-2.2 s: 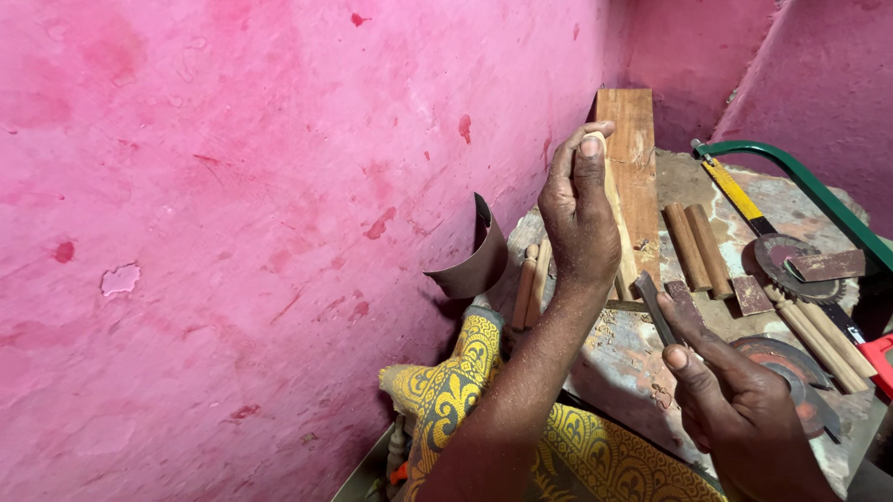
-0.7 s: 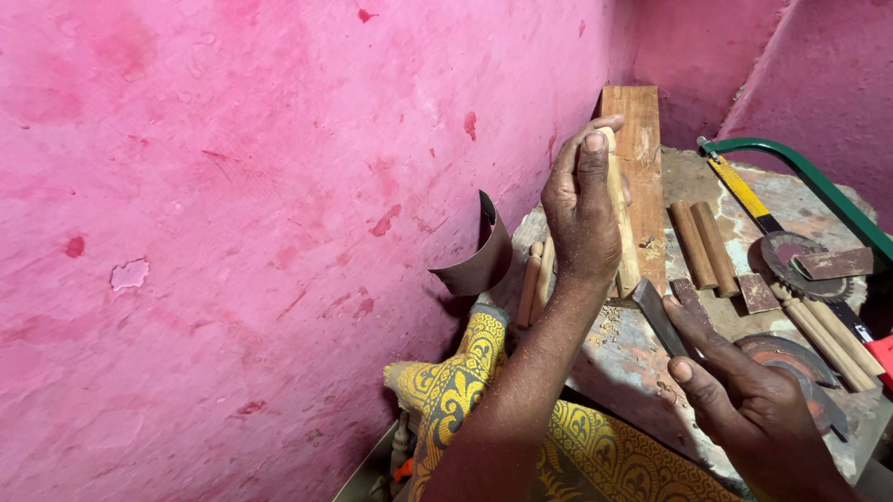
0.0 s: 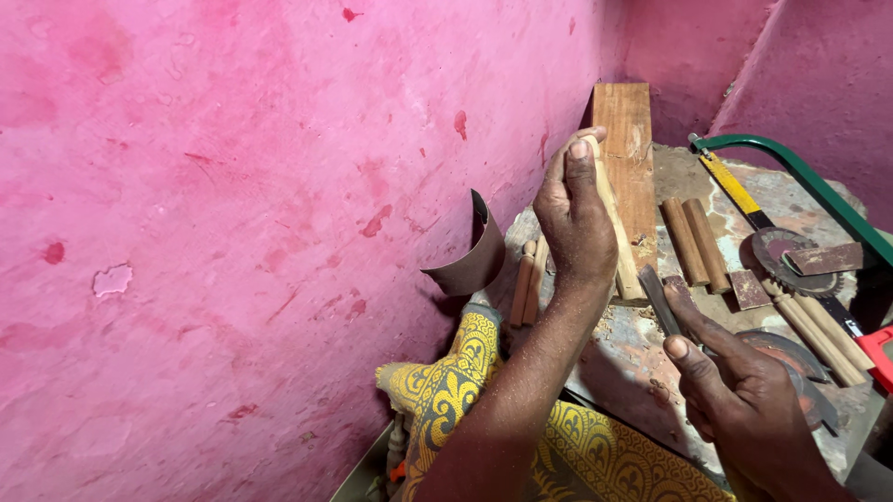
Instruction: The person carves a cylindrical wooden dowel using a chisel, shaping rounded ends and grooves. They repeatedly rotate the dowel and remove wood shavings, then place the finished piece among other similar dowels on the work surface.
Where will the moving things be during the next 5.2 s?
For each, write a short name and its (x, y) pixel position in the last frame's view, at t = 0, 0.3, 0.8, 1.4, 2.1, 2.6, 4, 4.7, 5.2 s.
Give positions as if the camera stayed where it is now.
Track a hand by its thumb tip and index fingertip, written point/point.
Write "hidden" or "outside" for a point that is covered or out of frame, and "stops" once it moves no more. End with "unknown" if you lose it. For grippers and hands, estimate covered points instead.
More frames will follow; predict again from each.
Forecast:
light wooden dowel with carved end: (613, 219) (619, 220) (603, 217) (614, 223) (604, 214) (612, 218) (610, 223) (652, 238) (619, 217)
wooden-handled chisel: (667, 321) (709, 312) (661, 336) (670, 322) (662, 334) (665, 327) (664, 331) (695, 319) (666, 365)
left hand: (576, 145)/(599, 130) (577, 147)/(618, 135) (565, 145)/(602, 132) (574, 152)/(604, 141) (570, 143)/(608, 129) (575, 147)/(606, 133) (568, 156)/(596, 140) (653, 156)/(680, 155) (607, 138)/(632, 132)
right hand: (673, 355)/(671, 308) (716, 339)/(702, 288) (671, 369)/(669, 320) (679, 353)/(671, 307) (672, 366)/(668, 318) (668, 363)/(669, 318) (674, 364)/(662, 324) (714, 339)/(695, 299) (685, 373)/(663, 342)

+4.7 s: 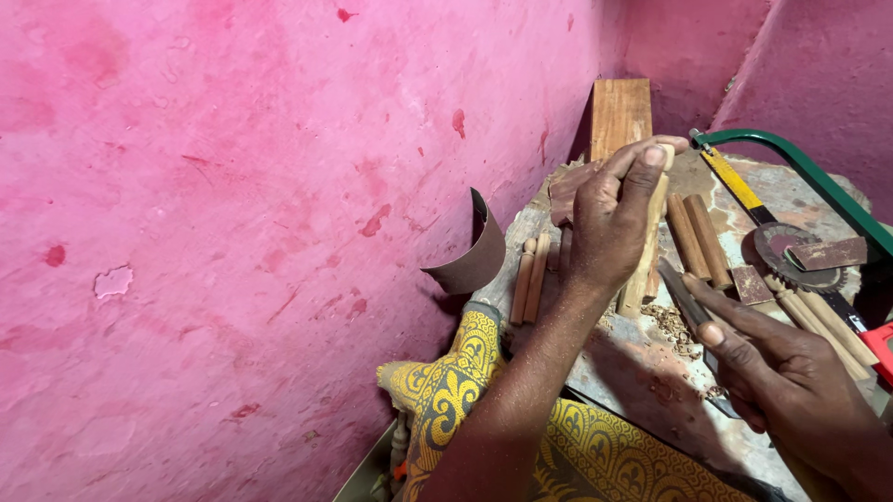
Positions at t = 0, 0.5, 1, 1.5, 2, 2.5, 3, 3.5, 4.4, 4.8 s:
light wooden dowel with carved end: (650, 234) (617, 213) (754, 268) (772, 274) (768, 263) (745, 236) (787, 252) (876, 328) (714, 242) (749, 267)
wooden-handled chisel: (695, 315) (666, 362) (797, 371) (867, 362) (863, 359) (844, 345) (816, 284) outside (726, 298) (764, 278)
left hand: (651, 152)/(679, 151) (605, 134)/(630, 127) (720, 180)/(719, 176) (728, 231)/(731, 229) (770, 290)/(767, 272) (743, 230)/(750, 243) (805, 227)/(809, 184) (884, 319)/outside (701, 185)/(711, 155) (740, 199)/(751, 169)
right hand: (714, 335)/(695, 295) (685, 369)/(663, 339) (811, 297)/(765, 318) (880, 289)/(828, 279) outside/(854, 282) (854, 287)/(820, 257) (803, 303)/(832, 248) outside (727, 321)/(739, 270) (769, 295)/(775, 255)

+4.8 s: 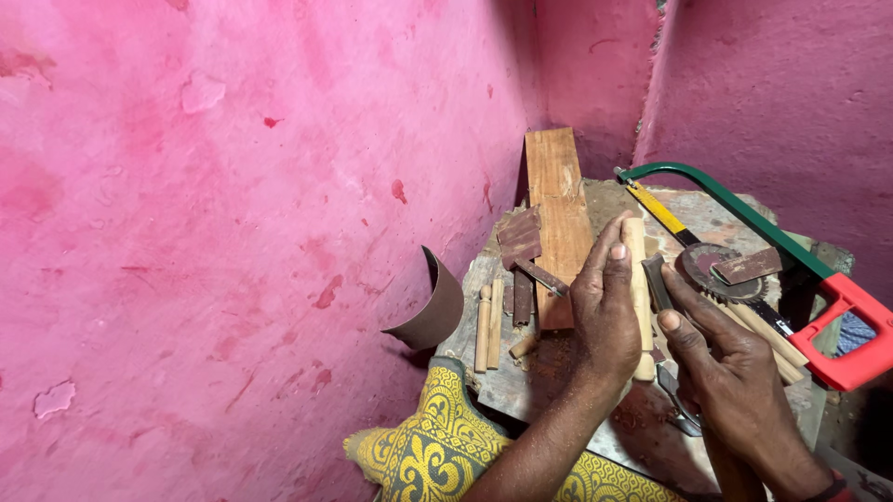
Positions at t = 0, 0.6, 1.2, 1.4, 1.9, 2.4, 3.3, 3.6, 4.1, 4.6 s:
light wooden dowel with carved end: (640, 298) (642, 305) (667, 323) (661, 321) (669, 321) (661, 321) (707, 356) (634, 302) (608, 283) (648, 322)
wooden-handled chisel: (663, 304) (659, 305) (681, 288) (676, 290) (681, 287) (753, 369) (754, 355) (662, 297) (626, 320) (662, 297)
left hand: (617, 243)/(628, 215) (615, 250)/(622, 222) (640, 271)/(642, 244) (635, 266)/(639, 239) (649, 269)/(648, 243) (644, 268)/(654, 244) (688, 291)/(697, 269) (614, 246)/(627, 222) (587, 239)/(598, 219) (627, 264)/(635, 244)
right hand: (667, 319)/(670, 282) (661, 322)/(664, 284) (684, 304)/(688, 264) (678, 312)/(677, 270) (685, 315)/(688, 276) (737, 278)/(733, 240) (741, 268)/(741, 229) (669, 318)/(668, 279) (631, 340)/(633, 296) (668, 315)/(668, 276)

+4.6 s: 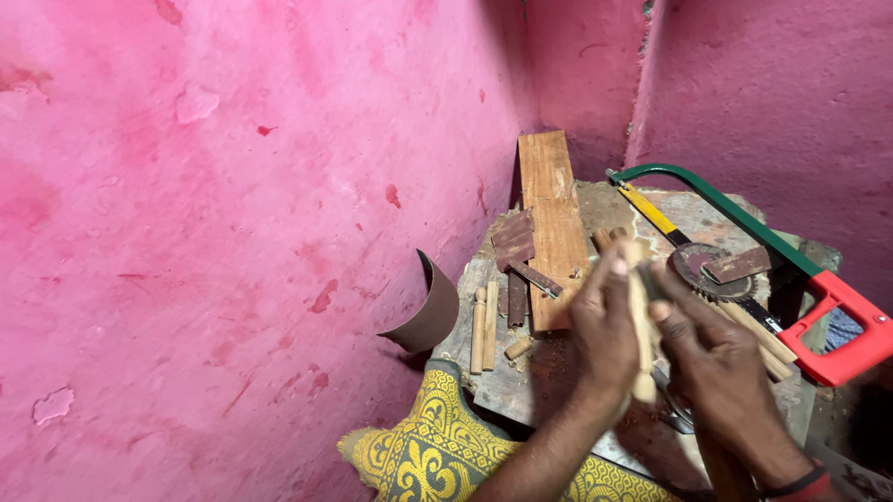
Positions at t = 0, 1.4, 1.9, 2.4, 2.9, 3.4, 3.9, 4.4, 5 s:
light wooden dowel with carved end: (640, 321) (655, 327) (653, 326) (640, 315) (607, 300) (627, 319) (653, 330) (602, 302) (584, 288)
wooden-handled chisel: (654, 296) (668, 289) (659, 290) (716, 372) (627, 314) (637, 300) (665, 291) (620, 320) (608, 328)
left hand: (619, 264)/(627, 244) (636, 269)/(639, 251) (634, 269)/(639, 251) (620, 261)/(634, 246) (583, 244)/(592, 227) (607, 259)/(614, 243) (631, 266)/(642, 249) (573, 254)/(586, 242) (555, 232)/(562, 217)
right hand: (660, 313)/(660, 275) (673, 308)/(671, 275) (661, 311)/(662, 273) (700, 289)/(698, 251) (631, 338)/(632, 300) (641, 321)/(641, 283) (666, 310)/(664, 270) (631, 334)/(630, 307) (612, 343)/(608, 311)

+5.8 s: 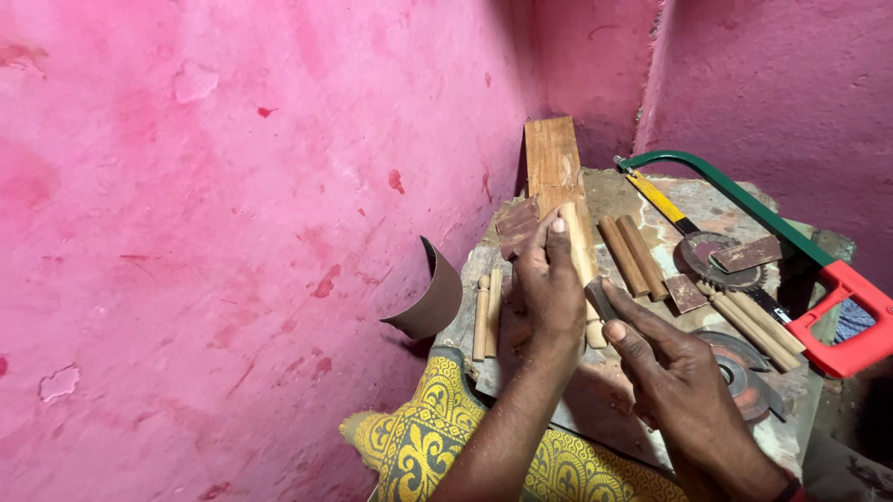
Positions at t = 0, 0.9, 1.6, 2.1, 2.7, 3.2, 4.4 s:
light wooden dowel with carved end: (583, 273) (680, 339) (583, 272) (632, 304) (619, 302) (636, 312) (643, 311)
wooden-handled chisel: (607, 314) (697, 335) (609, 313) (646, 287) (633, 290) (647, 289) (656, 278)
left hand: (555, 222)/(564, 211) (664, 268)/(669, 252) (553, 217)/(567, 202) (603, 248)/(614, 229) (592, 244)/(600, 229) (609, 252)/(624, 237) (613, 249)/(629, 237)
right hand: (616, 332)/(610, 295) (692, 279)/(690, 242) (617, 331)/(616, 304) (657, 308)/(653, 271) (636, 311)/(633, 278) (656, 309)/(654, 278) (661, 299)/(654, 266)

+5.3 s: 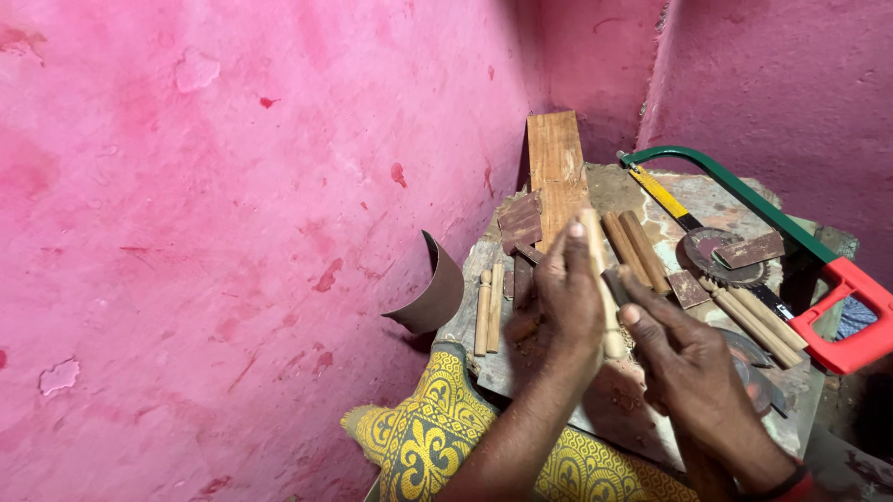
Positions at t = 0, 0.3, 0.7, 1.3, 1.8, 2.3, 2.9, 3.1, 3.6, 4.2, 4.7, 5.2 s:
light wooden dowel with carved end: (604, 284) (649, 308) (642, 301) (611, 287) (554, 259) (550, 272) (557, 279) (558, 284) (555, 284) (549, 283) (547, 292) (573, 277)
wooden-handled chisel: (622, 300) (663, 276) (654, 285) (722, 361) (738, 359) (732, 353) (717, 354) (717, 357) (705, 345) (692, 345) (695, 342) (680, 340)
left hand: (573, 228)/(593, 220) (622, 246)/(641, 239) (615, 242)/(642, 245) (594, 230)/(610, 236) (527, 199)/(547, 200) (504, 204)/(533, 217) (510, 203)/(541, 222) (518, 208)/(541, 230) (506, 218)/(537, 235) (512, 214)/(529, 232) (512, 220)/(529, 243) (550, 205)/(578, 215)
right hand: (635, 322)/(631, 290) (668, 296)/(663, 263) (662, 305)/(657, 269) (708, 282)/(698, 249) (732, 271)/(720, 271) (725, 275)/(711, 274) (707, 280)/(687, 271) (707, 282)/(689, 274) (693, 281)/(685, 291) (682, 287)/(665, 295) (685, 285)/(670, 296) (662, 303)/(654, 261)

